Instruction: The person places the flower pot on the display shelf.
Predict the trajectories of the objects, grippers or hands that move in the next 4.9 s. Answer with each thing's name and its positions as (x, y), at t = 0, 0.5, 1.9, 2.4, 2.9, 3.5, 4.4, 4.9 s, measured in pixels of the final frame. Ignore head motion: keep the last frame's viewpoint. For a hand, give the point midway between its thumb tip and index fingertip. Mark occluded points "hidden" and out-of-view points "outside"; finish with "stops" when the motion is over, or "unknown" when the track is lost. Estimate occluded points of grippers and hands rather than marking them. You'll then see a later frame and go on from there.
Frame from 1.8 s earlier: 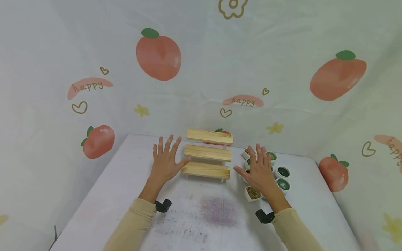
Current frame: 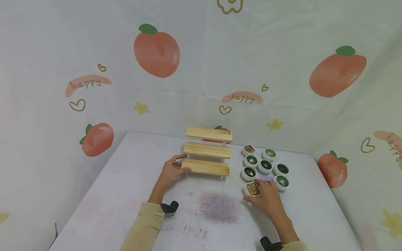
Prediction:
square white pot with pebbles: (252, 190) (251, 190) (219, 170) (210, 165) (198, 160) (189, 161) stops
right hand: (249, 190) (248, 189) (215, 171) (208, 167) (198, 162) (189, 162) (192, 163) (207, 166)

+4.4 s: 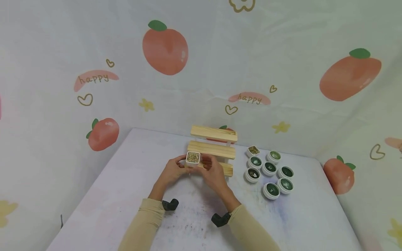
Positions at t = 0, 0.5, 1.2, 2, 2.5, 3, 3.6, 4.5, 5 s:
round white pot with dark succulent: (252, 174) (252, 174) (252, 174) (252, 174) (253, 173) (250, 170) (239, 165) (217, 164) (211, 162)
right hand: (196, 162) (210, 166) (241, 167) (251, 171) (250, 173) (246, 170) (234, 165) (214, 164) (210, 162)

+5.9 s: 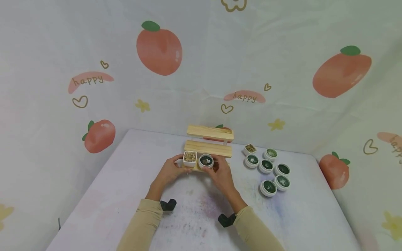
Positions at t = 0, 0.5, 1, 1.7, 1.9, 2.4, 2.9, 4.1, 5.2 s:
round white pot with green succulent: (268, 188) (268, 188) (268, 188) (268, 188) (268, 188) (268, 188) (266, 186) (258, 181) (235, 167)
right hand: (204, 162) (206, 164) (221, 166) (254, 169) (260, 172) (263, 179) (263, 184) (253, 179) (230, 166)

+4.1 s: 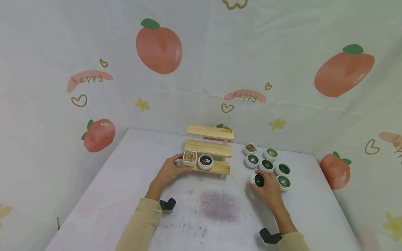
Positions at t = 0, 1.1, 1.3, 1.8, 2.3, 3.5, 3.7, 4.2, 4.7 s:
round white pot with green succulent: (258, 181) (235, 167) (232, 164) (226, 162) (223, 163) stops
right hand: (253, 179) (230, 166) (228, 165) (223, 163) (221, 164) (233, 167) (241, 168) (264, 173) (279, 181)

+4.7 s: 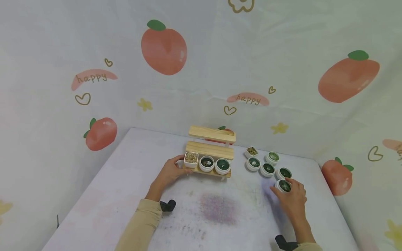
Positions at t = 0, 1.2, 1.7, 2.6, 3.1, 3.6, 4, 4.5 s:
round white pot with pale green succulent: (283, 187) (284, 182) (273, 171) (235, 158) (221, 155) (200, 147) (196, 142) (194, 143)
right hand: (280, 185) (283, 182) (272, 171) (233, 159) (219, 155) (197, 148) (194, 143) (193, 143)

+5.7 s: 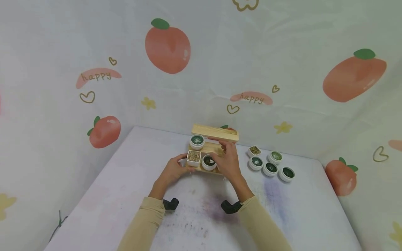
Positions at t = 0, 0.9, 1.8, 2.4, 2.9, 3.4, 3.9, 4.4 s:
round white pot with dark green succulent: (287, 174) (287, 174) (288, 174) (288, 174) (289, 174) (283, 162) (258, 152) (236, 150)
right hand: (213, 148) (259, 161) (288, 174) (289, 175) (289, 174) (283, 162) (258, 152) (234, 150)

